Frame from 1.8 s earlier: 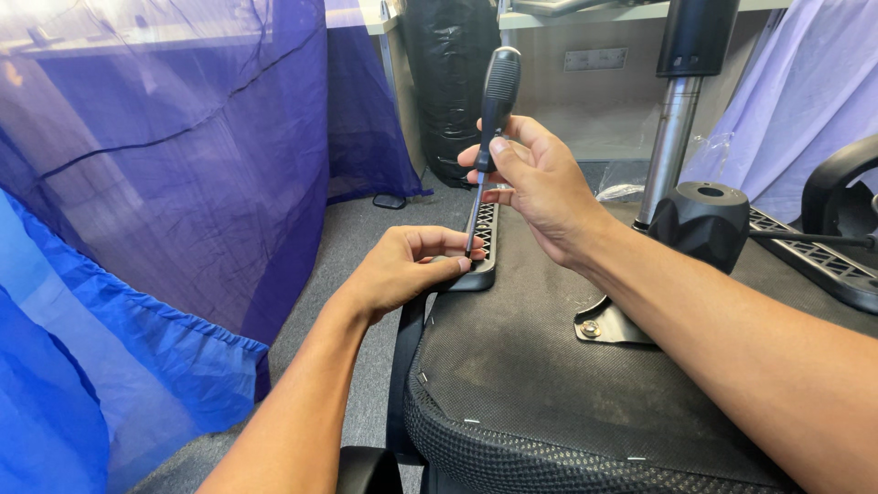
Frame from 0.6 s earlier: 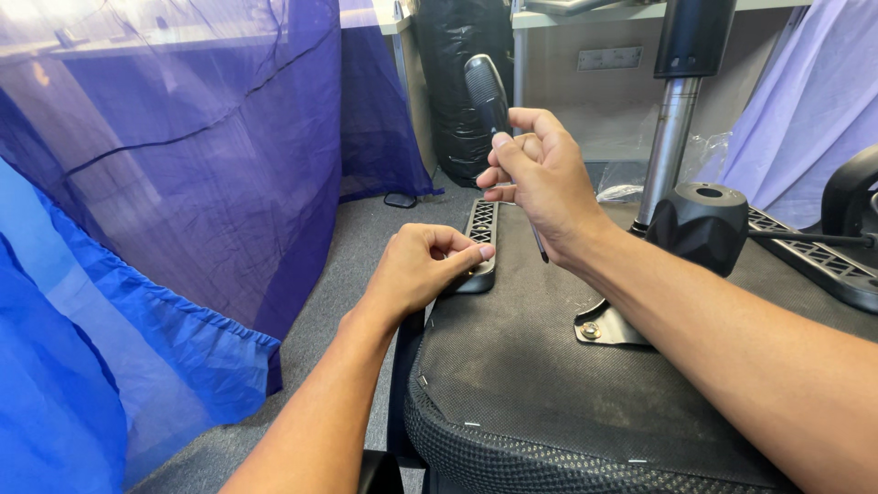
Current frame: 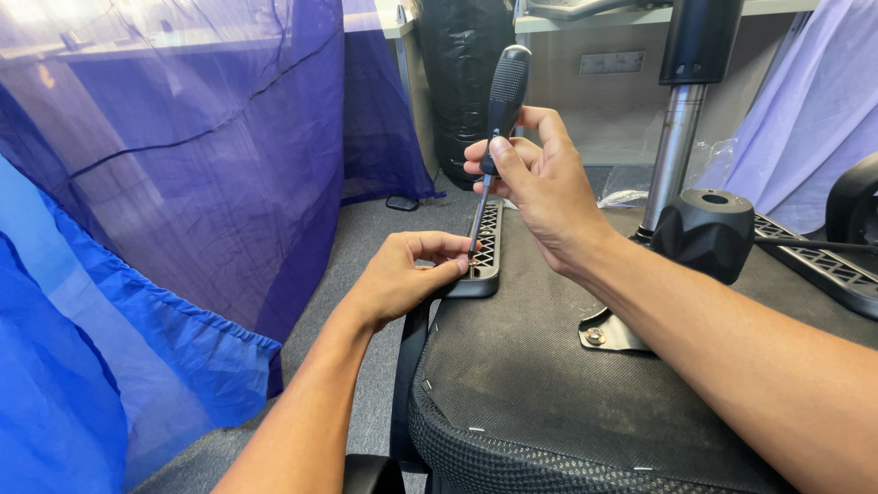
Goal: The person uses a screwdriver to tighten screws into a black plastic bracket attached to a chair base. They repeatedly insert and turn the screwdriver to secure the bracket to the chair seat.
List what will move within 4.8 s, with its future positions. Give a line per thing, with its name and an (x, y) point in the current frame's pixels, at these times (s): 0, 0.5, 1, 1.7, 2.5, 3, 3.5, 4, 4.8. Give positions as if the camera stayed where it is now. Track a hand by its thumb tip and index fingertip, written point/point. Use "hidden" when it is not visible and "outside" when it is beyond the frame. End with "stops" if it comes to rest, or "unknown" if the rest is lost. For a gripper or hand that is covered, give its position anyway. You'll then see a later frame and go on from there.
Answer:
black-handled screwdriver: (495, 144) (496, 148) (495, 153) (489, 155) (473, 149) (476, 155) (484, 153) (466, 155) (473, 152)
left hand: (465, 265)/(476, 249) (465, 266)/(477, 254) (464, 268)/(474, 257) (488, 236)/(474, 240) (481, 234)/(474, 232) (472, 243)/(488, 231) (485, 242)/(479, 240) (472, 236)/(485, 233) (476, 249)/(492, 242)
right hand: (495, 142)/(498, 119) (496, 144)/(497, 122) (500, 144)/(487, 124) (463, 158)/(461, 139) (466, 157)/(453, 151) (486, 147)/(462, 169) (468, 159)/(475, 154) (480, 155)/(464, 152) (477, 151)/(453, 154)

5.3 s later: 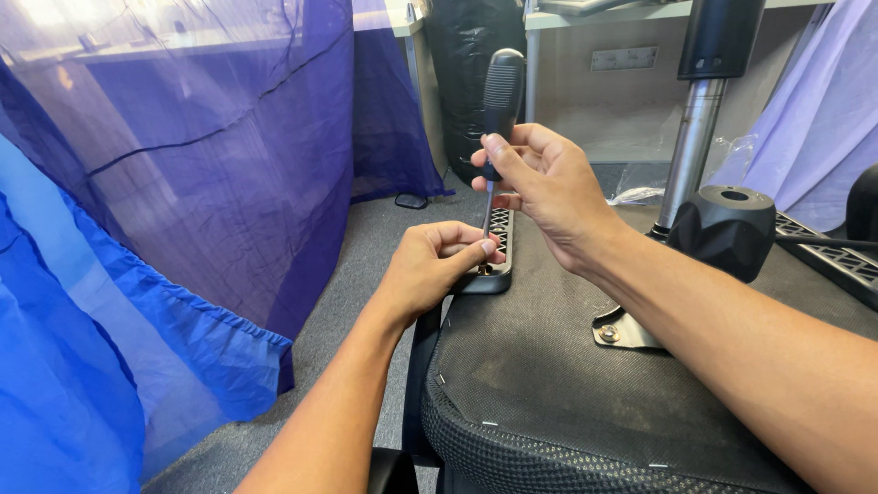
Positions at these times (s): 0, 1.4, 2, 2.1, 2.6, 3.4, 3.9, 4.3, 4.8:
black-handled screwdriver: (495, 151) (483, 150) (489, 147) (490, 149) (498, 148) (510, 138) (514, 174) (569, 186) (676, 131)
small metal screw: (483, 269) (484, 267) (486, 262) (485, 265) (483, 263) (489, 228) (493, 208) (541, 223) (641, 132)
left hand: (490, 246)/(494, 247) (487, 230)/(497, 228) (486, 232)/(497, 231) (487, 230)/(497, 229) (497, 237)/(489, 236) (477, 231)/(475, 230) (485, 197)/(489, 196) (525, 203)/(531, 197) (613, 191)/(622, 190)
right hand: (493, 142)/(485, 142) (499, 142)/(465, 149) (498, 140)/(470, 148) (500, 142)/(488, 145) (501, 140)/(489, 144) (516, 130)/(492, 131) (498, 198)/(512, 193) (537, 212)/(528, 217) (632, 121)/(616, 113)

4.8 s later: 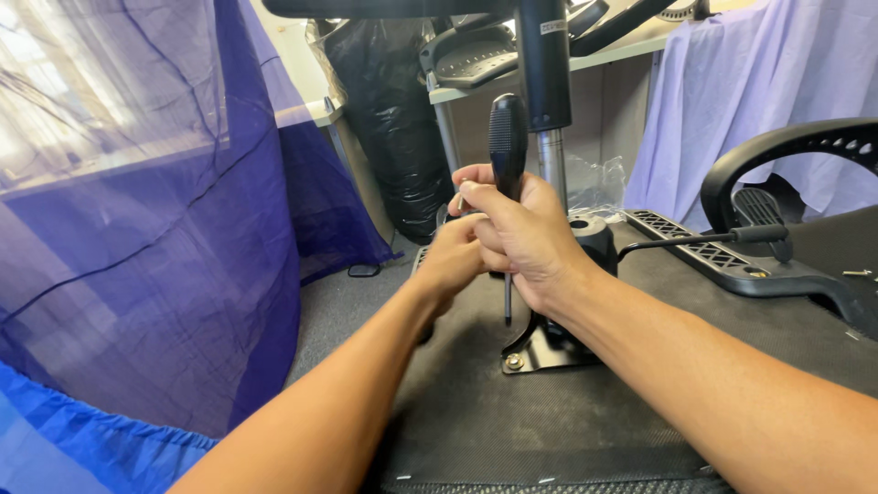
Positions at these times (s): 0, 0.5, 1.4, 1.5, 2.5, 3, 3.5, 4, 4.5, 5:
black-handled screwdriver: (508, 189) (576, 165) (867, 220) outside outside (680, 204) (673, 204) (727, 142) (646, 188) (616, 222)
small metal screw: (461, 202) (527, 209) (799, 214) hidden hidden outside stops
left hand: (501, 234)/(513, 231) (547, 230)/(571, 236) (567, 210)/(586, 247) (568, 208)/(591, 242) (576, 206)/(599, 242) (551, 208)/(582, 244) (516, 215)/(544, 244) (522, 216)/(548, 248) (558, 215)/(579, 235) (451, 265)/(425, 282)
right hand: (471, 187)/(462, 181) (529, 189)/(521, 196) (817, 207)/(821, 214) (862, 221)/(865, 225) (851, 210)/(858, 225) (662, 164)/(642, 189) (643, 181)/(680, 173) (705, 90)/(717, 115) (615, 164)/(632, 177) (572, 199)/(580, 232)

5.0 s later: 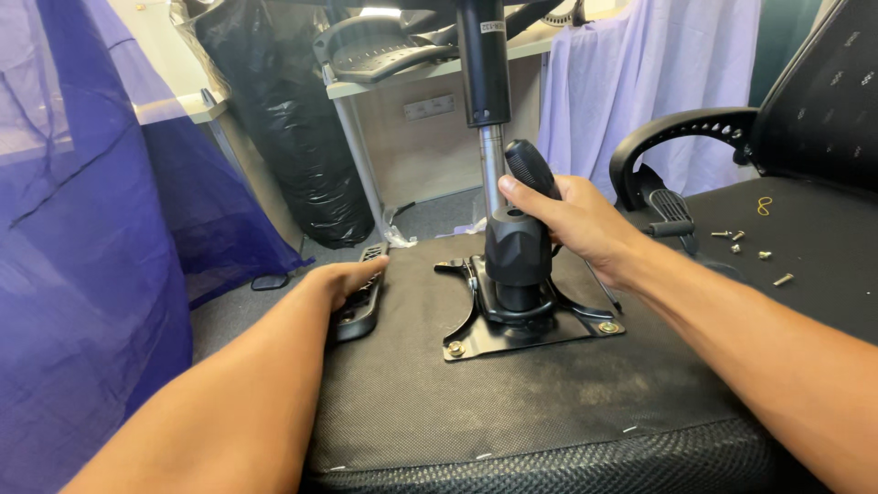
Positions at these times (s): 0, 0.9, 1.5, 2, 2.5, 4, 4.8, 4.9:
black-handled screwdriver: (549, 203) (557, 197) (557, 193) (399, 152) (353, 185) (349, 190) (360, 188) (360, 187)
left hand: (390, 260)/(363, 280) (382, 262)/(352, 279) (381, 258)/(352, 278) (382, 268)/(354, 282) (372, 268)/(357, 281) (360, 254)/(360, 238) (369, 219)/(380, 226) (368, 219)/(379, 227)
right hand: (507, 183)/(516, 215) (511, 175)/(535, 220) (507, 173)/(525, 217) (369, 181)/(402, 198) (326, 160)/(340, 180) (333, 170)/(345, 158) (339, 153)/(373, 156) (336, 154)/(369, 141)

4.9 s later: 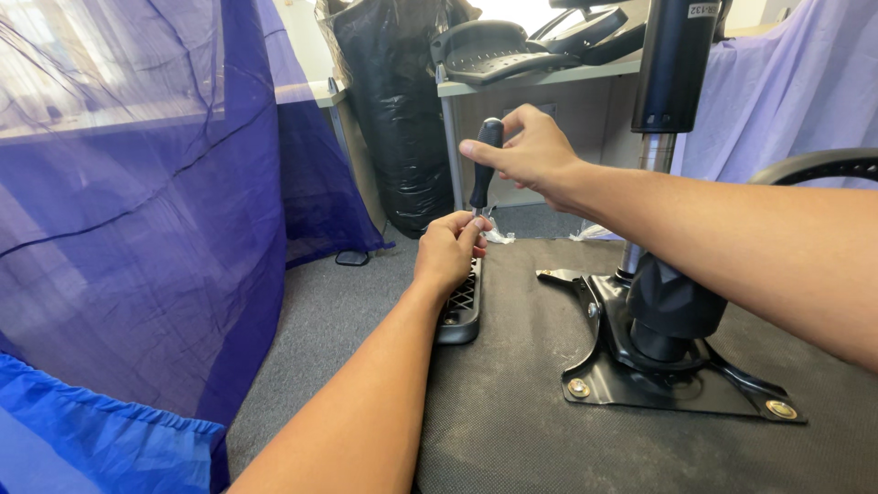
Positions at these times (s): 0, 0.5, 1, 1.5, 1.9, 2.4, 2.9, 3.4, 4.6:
right hand: (466, 149)/(499, 140) (482, 139)/(481, 145) (471, 142)/(492, 140) (481, 139)/(483, 130) (484, 143)/(488, 136) (469, 147)/(493, 135) (489, 141)/(483, 138) (481, 141)/(497, 138) (489, 140)/(492, 127)

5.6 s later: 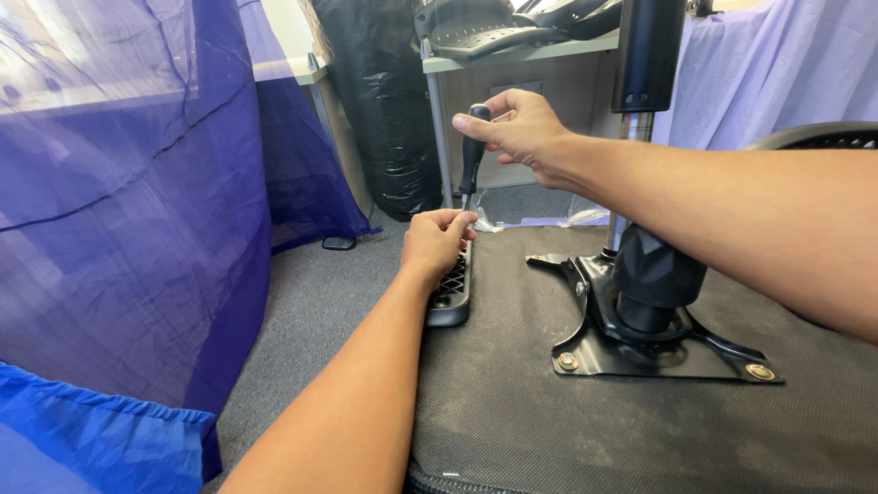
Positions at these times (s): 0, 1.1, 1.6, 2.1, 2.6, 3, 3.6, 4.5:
black-handled screwdriver: (469, 174) (463, 174) (463, 172) (464, 172) (464, 172) (457, 173) (453, 169) (453, 167)
left hand: (468, 218)/(475, 221) (463, 208)/(462, 199) (462, 206)/(466, 203) (462, 212)/(467, 210) (463, 214)/(464, 212) (465, 215)/(461, 214) (456, 208)/(466, 206) (463, 209)/(458, 208)
right hand: (459, 124)/(480, 118) (465, 130)/(458, 122) (451, 128)/(477, 120) (467, 122)/(453, 126) (462, 126)/(470, 125) (453, 124)/(465, 120) (457, 125)/(448, 114) (446, 113)/(447, 112)

